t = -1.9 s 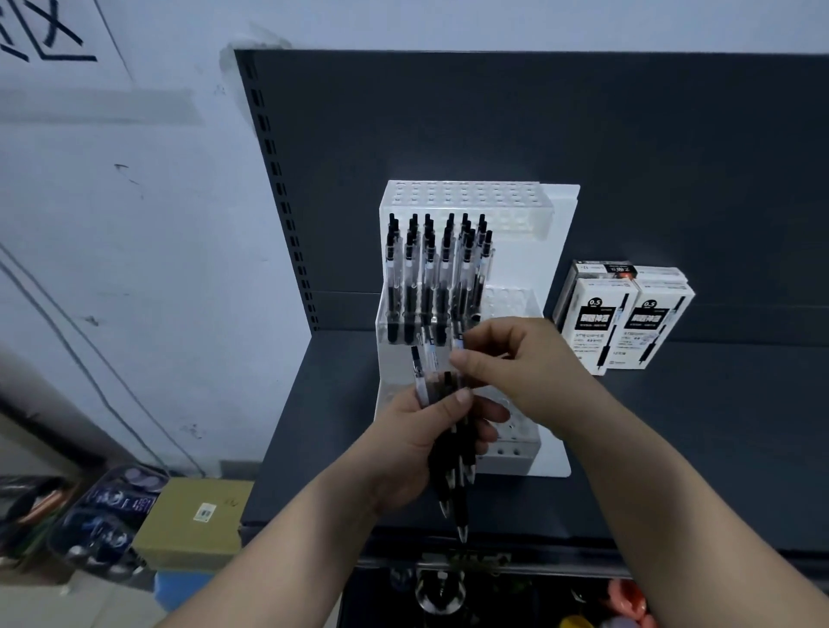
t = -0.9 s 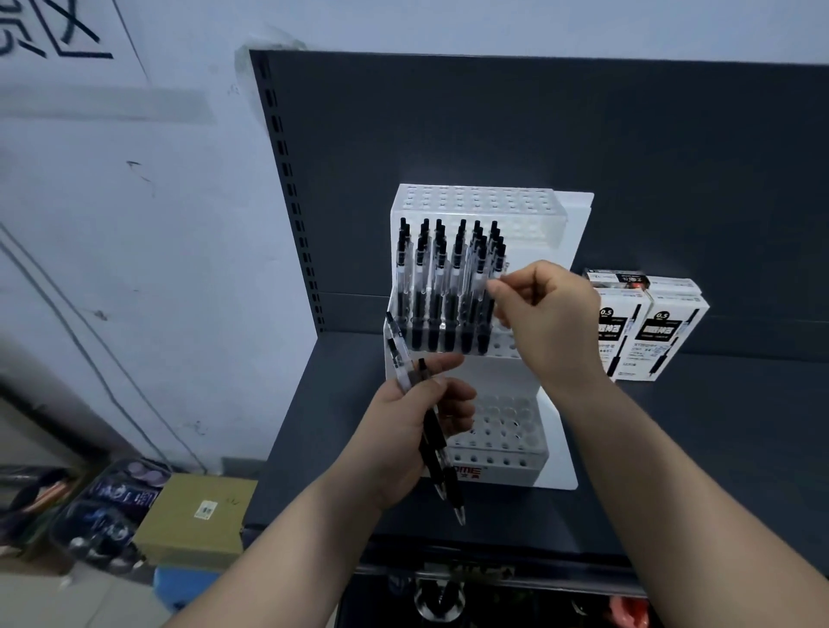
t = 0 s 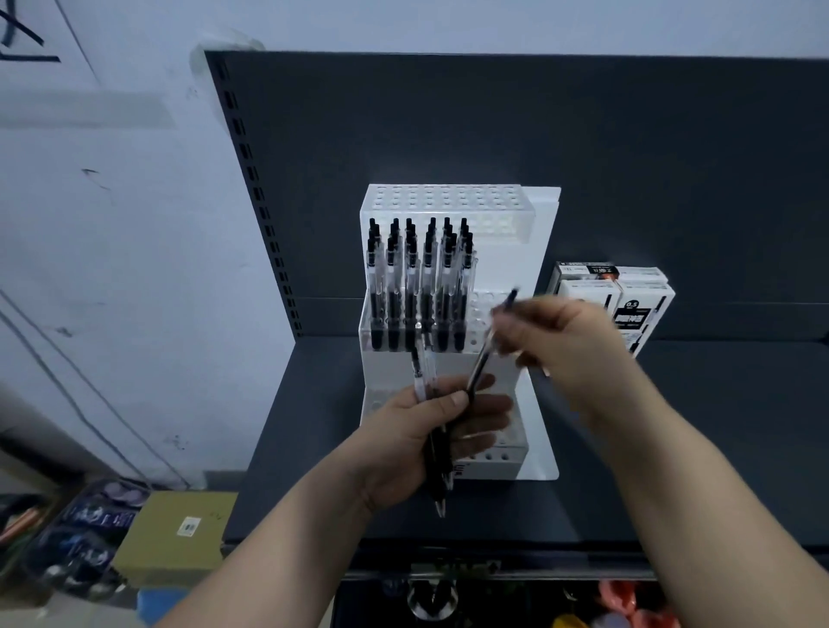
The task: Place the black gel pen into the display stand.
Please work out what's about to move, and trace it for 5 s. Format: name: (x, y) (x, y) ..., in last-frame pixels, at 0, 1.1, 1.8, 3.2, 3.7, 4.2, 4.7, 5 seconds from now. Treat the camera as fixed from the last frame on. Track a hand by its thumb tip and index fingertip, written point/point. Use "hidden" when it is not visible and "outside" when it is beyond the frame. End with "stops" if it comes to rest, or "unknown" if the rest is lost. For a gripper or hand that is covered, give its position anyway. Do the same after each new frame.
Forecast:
bunch of clear gel pens: (431, 421) (440, 440) (409, 411) hidden hidden hidden hidden hidden
clear gel pen with black grip: (487, 352) (478, 267) (478, 267) hidden hidden hidden hidden hidden
clear gel pen with black grip: hidden (447, 392) (488, 261) hidden hidden hidden hidden hidden
clear gel pen with black grip: hidden (435, 425) (409, 411) (480, 289) hidden hidden hidden hidden
left hand: (470, 398)/(498, 384) (478, 415)/(487, 412) (442, 382)/(441, 387) (374, 331)/(370, 310) (514, 379)/(495, 320) outside outside outside
right hand: (493, 320)/(488, 321) (439, 366)/(445, 364) (489, 243)/(489, 252) (481, 265)/(486, 283) (600, 372)/(638, 308) outside outside outside

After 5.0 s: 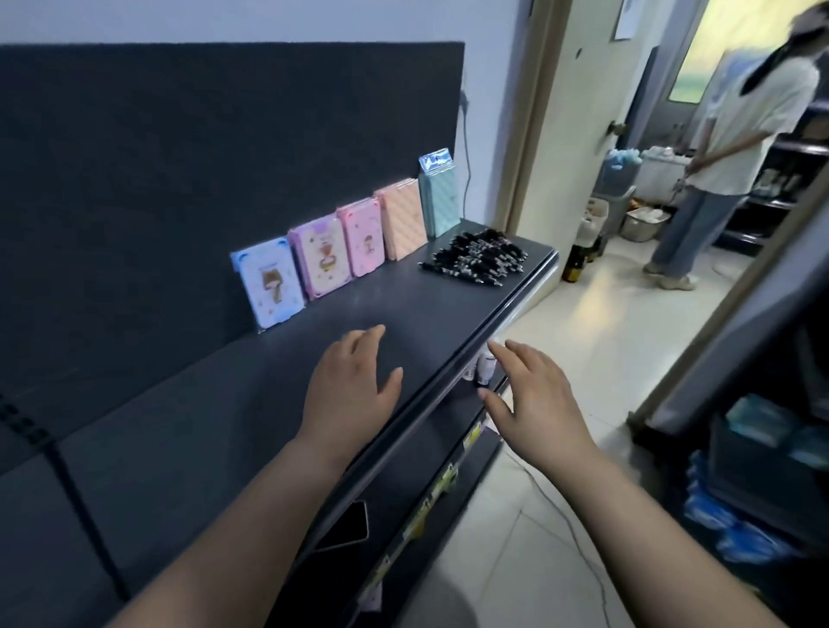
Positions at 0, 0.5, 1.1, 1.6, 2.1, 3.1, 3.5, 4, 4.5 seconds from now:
bunch of black gel pens: hidden hidden (463, 263) (463, 270) (448, 276) (449, 303) (387, 581) hidden hidden
bunch of black gel pens: hidden hidden (510, 239) (493, 247) (498, 242) (438, 254) (352, 510) outside hidden
left hand: (396, 366)/(378, 323) (489, 294)/(463, 273) (473, 257)/(432, 251) (470, 264)/(432, 251) (447, 268)/(440, 266) (441, 282)/(436, 276) (374, 519)/(361, 511) outside unknown
right hand: (483, 392)/(492, 345) (541, 288)/(538, 259) (509, 236)/(512, 225) (493, 246)/(482, 229) (490, 242)/(488, 243) (426, 251)/(423, 257) (326, 535)/(322, 541) unknown

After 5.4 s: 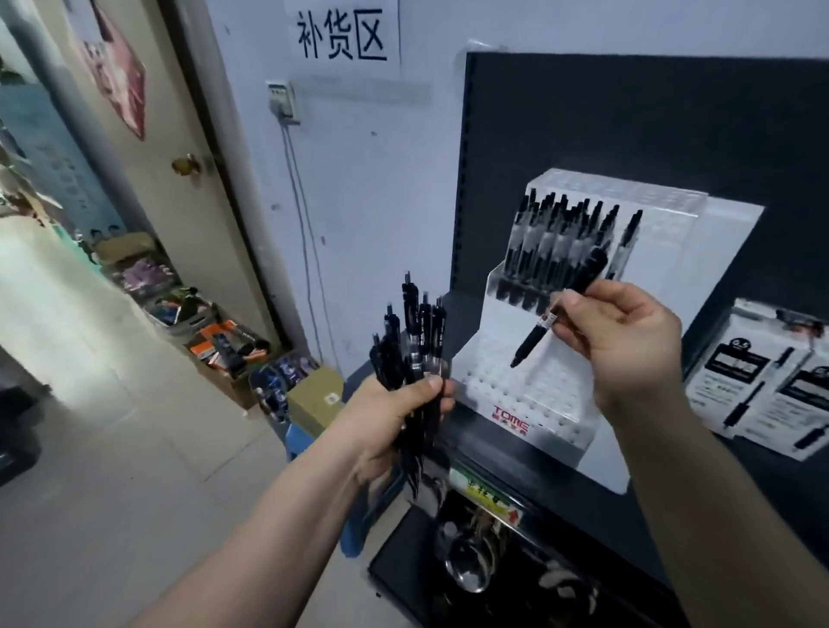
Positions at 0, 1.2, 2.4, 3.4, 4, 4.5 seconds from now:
bunch of black gel pens: (412, 375) (423, 316) (419, 316) (404, 320) (399, 326) (396, 338)
black gel pen: (561, 306) (473, 294) hidden hidden hidden hidden
black gel pen: hidden (453, 307) (485, 318) hidden hidden hidden
black gel pen: hidden hidden (443, 305) (477, 292) (474, 323) hidden
black gel pen: hidden hidden hidden (428, 292) (428, 300) (451, 301)
left hand: (439, 384)/(452, 381) (444, 334)/(449, 325) (439, 325)/(443, 319) (427, 321)/(429, 318) (421, 324)/(428, 326) (425, 337)/(431, 335)
right hand: (564, 294)/(580, 287) (457, 305)/(457, 299) (487, 318)/(487, 317) (488, 279)/(489, 272) (475, 322)/(476, 328) (465, 281)/(462, 298)

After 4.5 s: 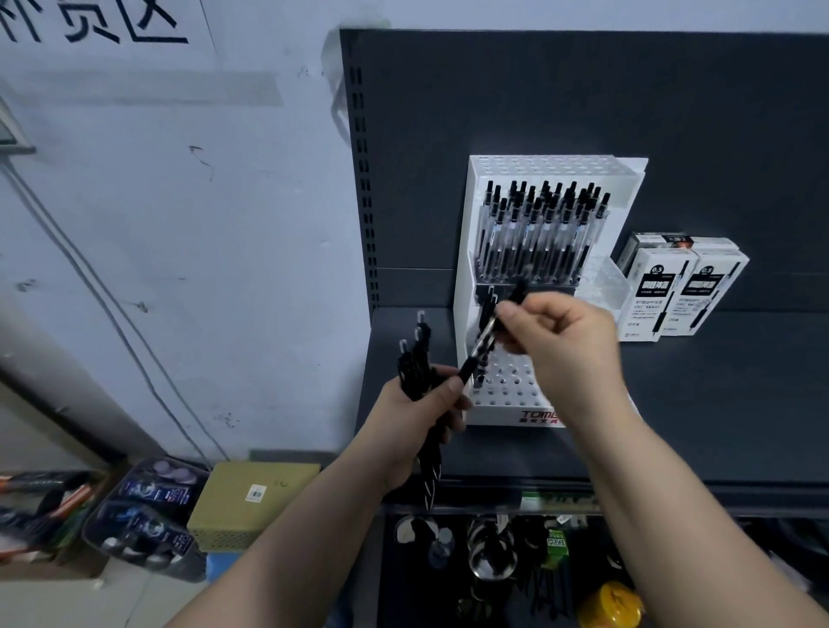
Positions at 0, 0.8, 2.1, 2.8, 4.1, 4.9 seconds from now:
black gel pen: hidden hidden (537, 286) (496, 331) hidden hidden
black gel pen: hidden hidden hidden hidden (430, 355) (547, 297)
left hand: (458, 384)/(463, 379) (433, 375)/(436, 374) (438, 368)/(440, 381) (443, 377)/(465, 372) (438, 369)/(442, 372) (422, 357)/(428, 371)
right hand: (499, 306)/(501, 326) (501, 321)/(508, 340) (574, 238)/(586, 226) (509, 308)/(509, 299) (507, 325)/(508, 332) (563, 264)/(576, 266)

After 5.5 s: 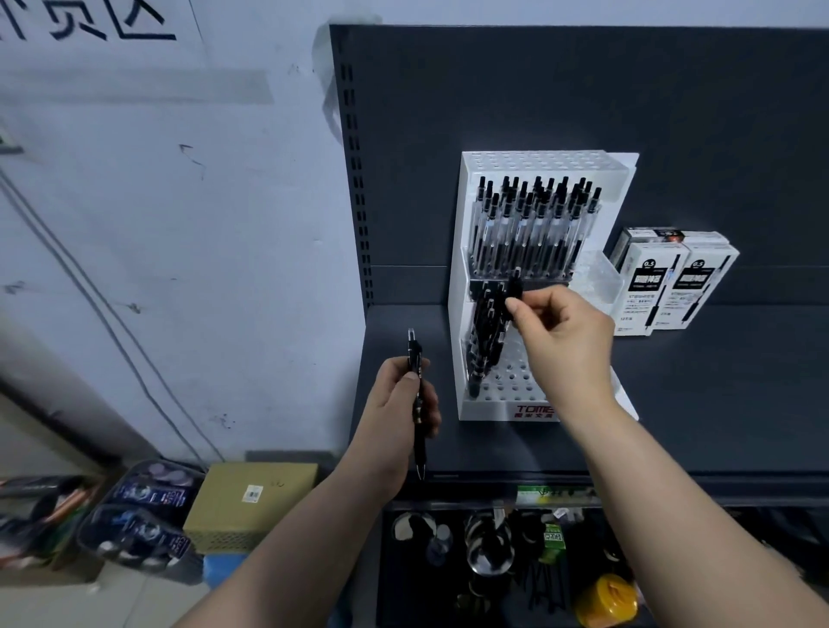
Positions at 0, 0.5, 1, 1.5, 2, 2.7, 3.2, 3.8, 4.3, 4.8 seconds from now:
black gel pen: (417, 404) (458, 403) (523, 323) hidden hidden hidden hidden hidden hidden hidden
left hand: (413, 377)/(433, 368) (462, 393)/(465, 394) (470, 386)/(462, 357) (474, 379)/(464, 349) (821, 432)/(779, 373) outside outside outside outside outside
right hand: (512, 297)/(515, 301) (472, 369)/(476, 367) (527, 302)/(531, 297) (515, 348)/(529, 328) outside outside outside outside outside outside

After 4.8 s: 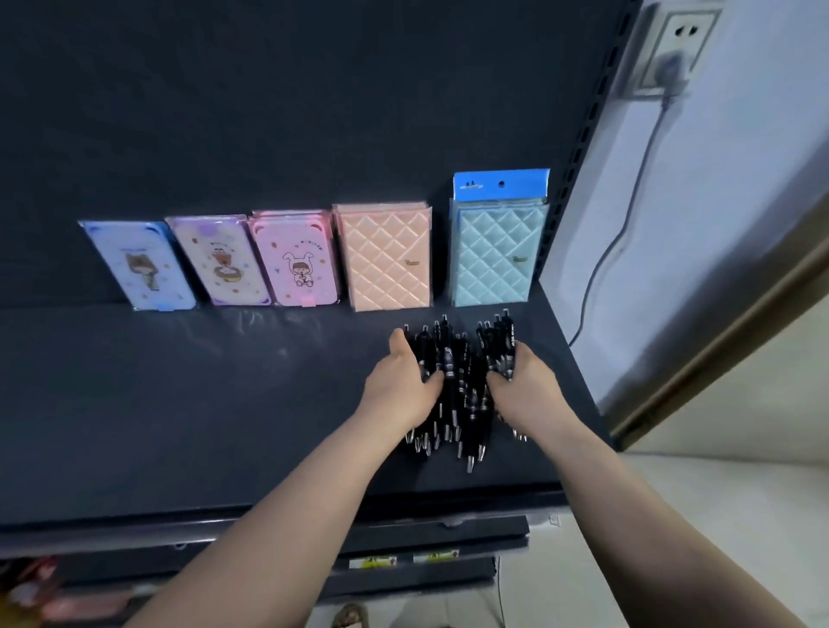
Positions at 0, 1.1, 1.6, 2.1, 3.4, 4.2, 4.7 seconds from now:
bunch of black gel pens: (431, 385) (123, 478) outside outside outside outside outside
bunch of black gel pens: (500, 369) (203, 415) outside outside hidden hidden hidden
left hand: (439, 367)/(398, 326) (145, 425)/(188, 421) outside outside outside outside outside
right hand: (494, 369)/(494, 358) (162, 445)/(163, 436) outside outside outside outside outside

